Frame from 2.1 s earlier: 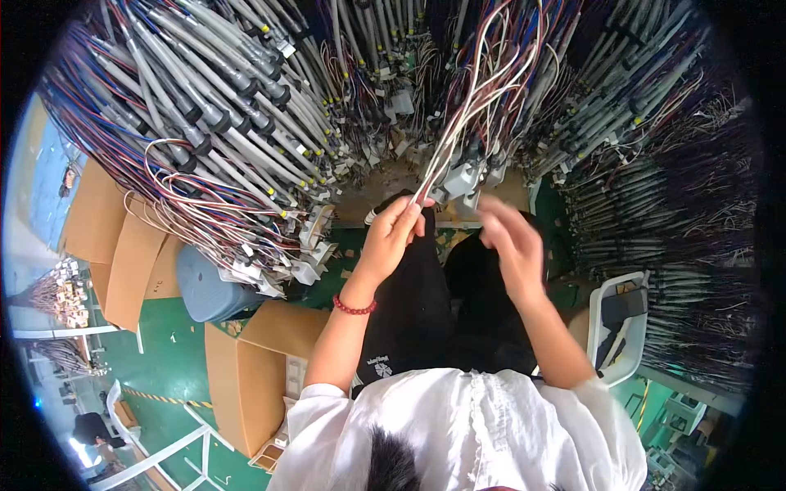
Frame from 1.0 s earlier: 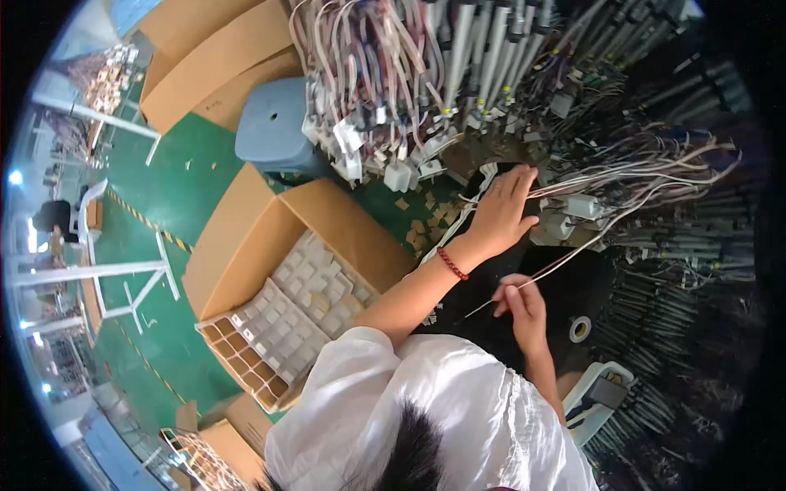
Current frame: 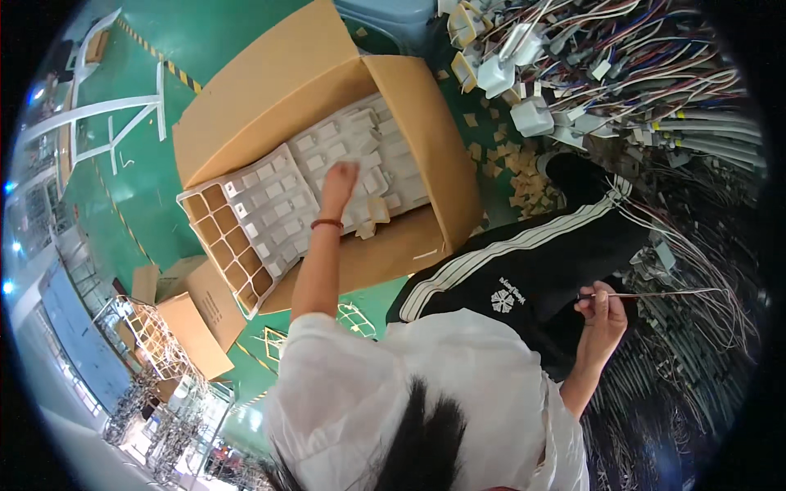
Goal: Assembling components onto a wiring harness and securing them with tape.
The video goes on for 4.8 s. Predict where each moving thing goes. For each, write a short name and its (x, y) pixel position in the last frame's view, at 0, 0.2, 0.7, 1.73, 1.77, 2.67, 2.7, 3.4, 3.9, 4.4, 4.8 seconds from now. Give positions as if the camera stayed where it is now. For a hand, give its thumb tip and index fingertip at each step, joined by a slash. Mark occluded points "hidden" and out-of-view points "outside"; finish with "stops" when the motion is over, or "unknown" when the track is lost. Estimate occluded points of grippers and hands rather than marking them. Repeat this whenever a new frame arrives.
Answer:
red and white wire pair: (663, 293) (658, 287) (661, 295) (682, 373) (681, 374) (674, 347) (674, 346) (667, 297) (674, 288) (673, 289) (663, 321)
white plastic housing with yellow rim: hidden (373, 212) (391, 203) (603, 339) (604, 342) (601, 345) (600, 345) (593, 354) (577, 366) (578, 363) (577, 355)
left hand: (355, 168)/(355, 173) (371, 211)/(363, 206) (369, 187)/(393, 189) (596, 331)/(627, 330) (597, 330)/(628, 331) (591, 340)/(618, 337) (590, 340)/(618, 336) (587, 348)/(615, 338) (578, 363)/(593, 352) (577, 372)/(590, 357) (575, 367)/(586, 354)
right hand: (603, 291)/(596, 285) (591, 296)/(592, 288) (588, 298)/(593, 293) (615, 362)/(625, 361) (614, 363)/(625, 363) (617, 356)/(629, 352) (616, 356)/(629, 352) (611, 354)/(622, 355) (611, 369)/(617, 363) (609, 368)/(630, 348) (606, 365)/(613, 368)

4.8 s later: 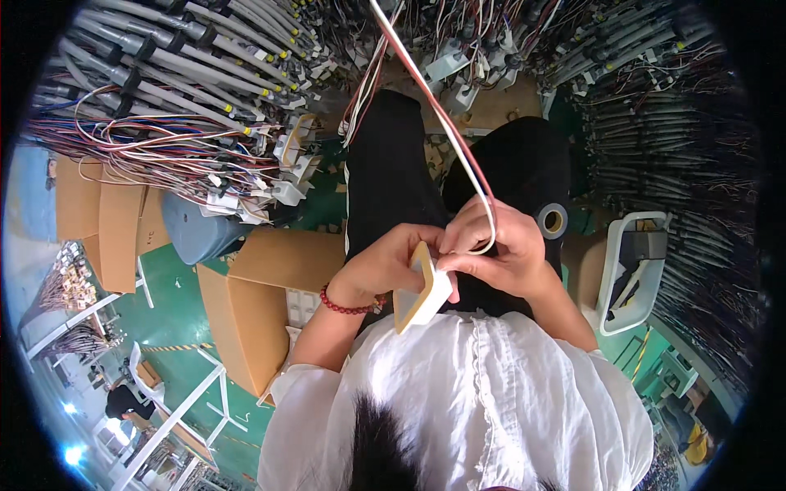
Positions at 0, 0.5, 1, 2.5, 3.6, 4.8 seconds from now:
red and white wire pair: (452, 135) (477, 124) (465, 104) (557, 116) (546, 106) (467, 65)
white plastic housing with yellow rim: (422, 288) (435, 269) (438, 252) (522, 154) (521, 150) (498, 169)
left hand: (434, 298)/(454, 267) (439, 260)/(416, 235) (435, 239)/(437, 220) (388, 220)/(440, 194) (414, 247)/(443, 205) (432, 228)/(431, 221)
right hand: (441, 268)/(461, 256) (455, 242)/(457, 239) (436, 293)/(430, 196) (475, 219)/(465, 227) (488, 207)/(498, 202) (461, 243)/(468, 236)

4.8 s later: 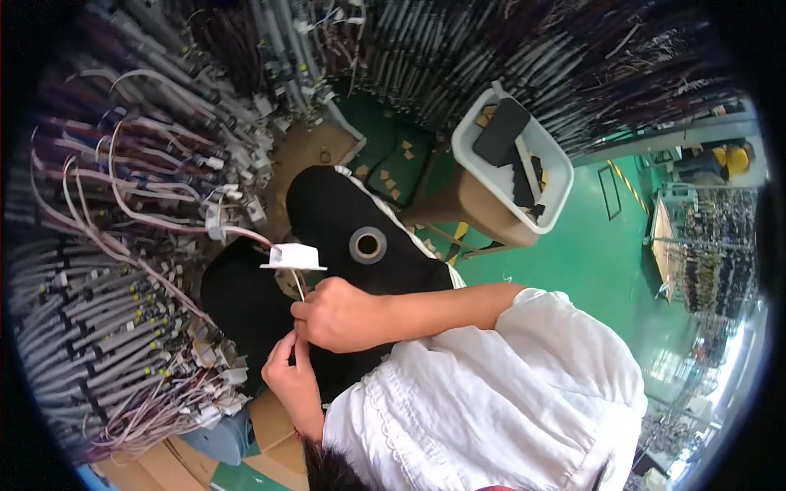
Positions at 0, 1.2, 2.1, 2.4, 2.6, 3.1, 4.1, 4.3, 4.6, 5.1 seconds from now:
red and white wire pair: (203, 228) (191, 234) (185, 244) (195, 244) (184, 236) (190, 250) (200, 248) (201, 254) (200, 251) (203, 259)
white plastic housing with yellow rim: (293, 258) (269, 252) (257, 246) (261, 252) (251, 242) (243, 258) (255, 257) (248, 269) (242, 266) (247, 278)
dark gray foam pad: hidden hidden (308, 301) (312, 310) (301, 289) (298, 289) (305, 301) (303, 297) (305, 277) (251, 256)
left hand: (297, 340)/(294, 335) (301, 321)/(312, 318) (299, 313)/(306, 308) (302, 317)/(310, 314) (297, 311)/(299, 304) (299, 313)/(305, 302) (300, 312)/(307, 303) (296, 312)/(306, 302) (285, 314)/(293, 305) (291, 326)/(300, 318)
right hand: (316, 335)/(317, 325) (552, 173)/(551, 172) (314, 292)/(309, 292) (313, 301)/(310, 304) (311, 279)/(309, 280) (306, 296)/(309, 296) (305, 294)/(308, 291) (307, 293)/(309, 292) (313, 265)/(311, 267) (261, 242)/(261, 248)

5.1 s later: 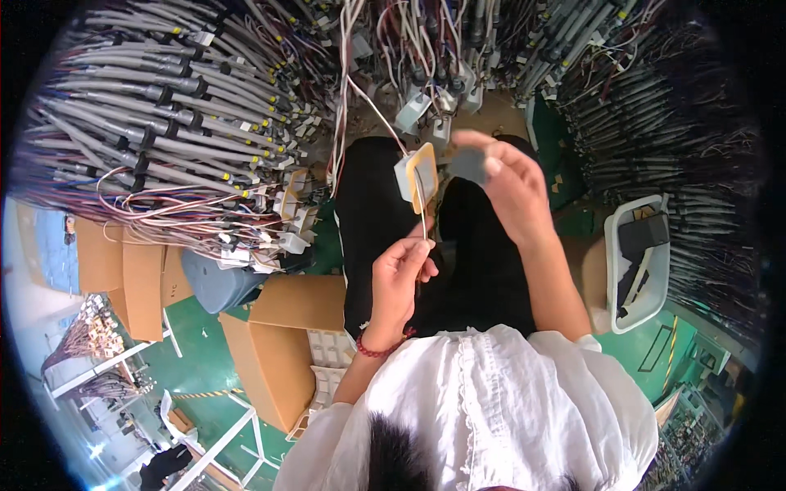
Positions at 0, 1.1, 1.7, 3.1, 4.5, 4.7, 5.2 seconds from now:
red and white wire pair: (391, 129) (389, 133) (387, 139) (422, 152) (383, 124) (370, 132) (344, 151)
white plastic housing with yellow rim: (418, 177) (423, 177) (421, 191) (442, 261) (422, 242) (413, 258) (414, 242)
dark gray foam pad: (468, 166) (432, 231) (435, 243) hidden hidden hidden (391, 218)
left hand: (423, 245)/(433, 245) (430, 249)/(443, 252) (443, 257)/(451, 268) (438, 259)/(425, 203) (422, 234)/(403, 183) (406, 258)/(410, 219) (381, 234)/(406, 211)
right hand: (491, 164)/(479, 167) (457, 216)/(438, 220) (443, 246)/(429, 241) (443, 225)/(431, 213) (416, 195)/(400, 189) (415, 209)/(395, 202) (444, 261)/(431, 275)

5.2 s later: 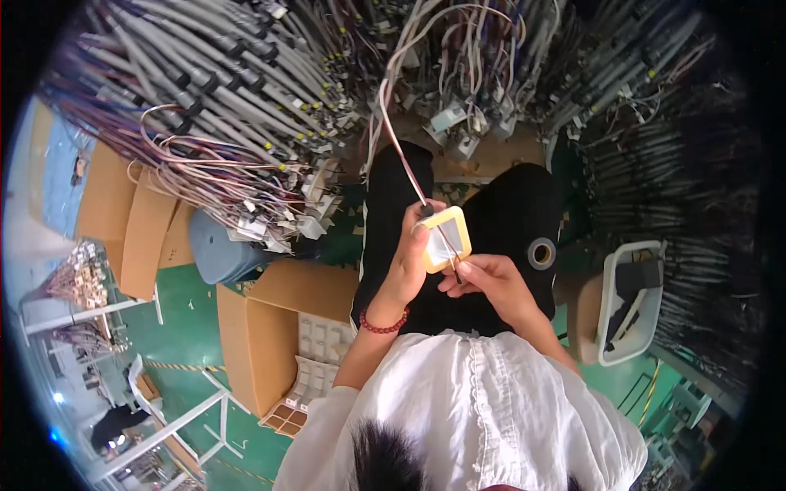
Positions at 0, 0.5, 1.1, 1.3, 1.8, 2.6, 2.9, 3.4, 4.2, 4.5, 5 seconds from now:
red and white wire pair: (395, 144) (405, 154) (403, 157) (417, 152) (440, 157) (436, 166) (453, 171) (466, 176) (453, 175) (454, 177) (455, 170)
white plastic housing with yellow rim: (443, 238) (436, 235) (432, 230) (443, 233) (470, 250) (442, 275) (443, 285) (437, 289) (425, 291) (431, 288) (434, 246)
dark gray foam pad: (426, 212) (426, 221) (422, 216) (436, 218) (439, 230) (444, 255) (452, 266) hidden hidden hidden hidden
gray tape roll: (540, 254) (540, 254) (540, 254) (542, 253) (516, 257) (497, 244) (473, 265) (477, 273) (478, 279) (491, 291) (480, 254)
left hand: (418, 224)/(439, 209) (403, 209)/(431, 207) (403, 206)/(414, 187) (422, 209)/(422, 181) (496, 274)/(492, 245) (449, 275)/(427, 203) (455, 293)/(419, 189) (443, 289)/(432, 185) (436, 282)/(432, 263) (443, 275)/(430, 253) (426, 253)/(421, 263)
right hand: (467, 260)/(450, 273) (450, 276)/(443, 272) (531, 258)/(529, 231) (540, 269)/(547, 227) (510, 282)/(519, 235) (504, 283)/(485, 245) (477, 286)/(454, 251) (484, 302)/(452, 274) (494, 310)/(461, 263) (508, 314)/(465, 277) (488, 253)/(463, 261)

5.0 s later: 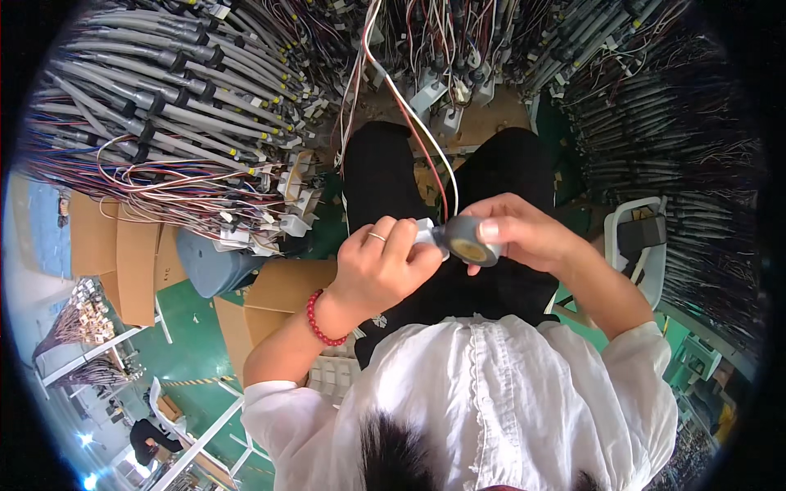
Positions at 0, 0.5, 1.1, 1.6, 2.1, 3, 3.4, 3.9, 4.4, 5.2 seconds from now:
red and white wire pair: (432, 150) (426, 153) (417, 155) (420, 162) (422, 166) (431, 173) (436, 173) (435, 176) (408, 167) (454, 163)
white plastic housing with yellow rim: (420, 236) (403, 255) (394, 272) (400, 294) (397, 285) (400, 299) (402, 302) (413, 300) (407, 297) (401, 306)
gray tape roll: (470, 241) (448, 263) (415, 235) (419, 255) (452, 289) (401, 256) (452, 291) (410, 254) (410, 259) (450, 274)
left hand: (412, 244)/(408, 257) (403, 263)/(394, 266) (383, 269)/(366, 283) (405, 277)/(387, 278) (389, 274)/(374, 277) (397, 286)/(370, 293) (397, 290)/(377, 295) (396, 293)/(384, 300) (399, 283)/(407, 270) (406, 293)/(411, 278)
right hand: (479, 241)/(453, 249) (460, 285)/(442, 261) (458, 255)/(450, 260) (440, 284)/(398, 233) (462, 313)/(418, 279) (438, 281)/(383, 235) (468, 322)/(431, 285) (453, 293)/(407, 226) (459, 221)/(436, 277) (462, 298)/(435, 270)

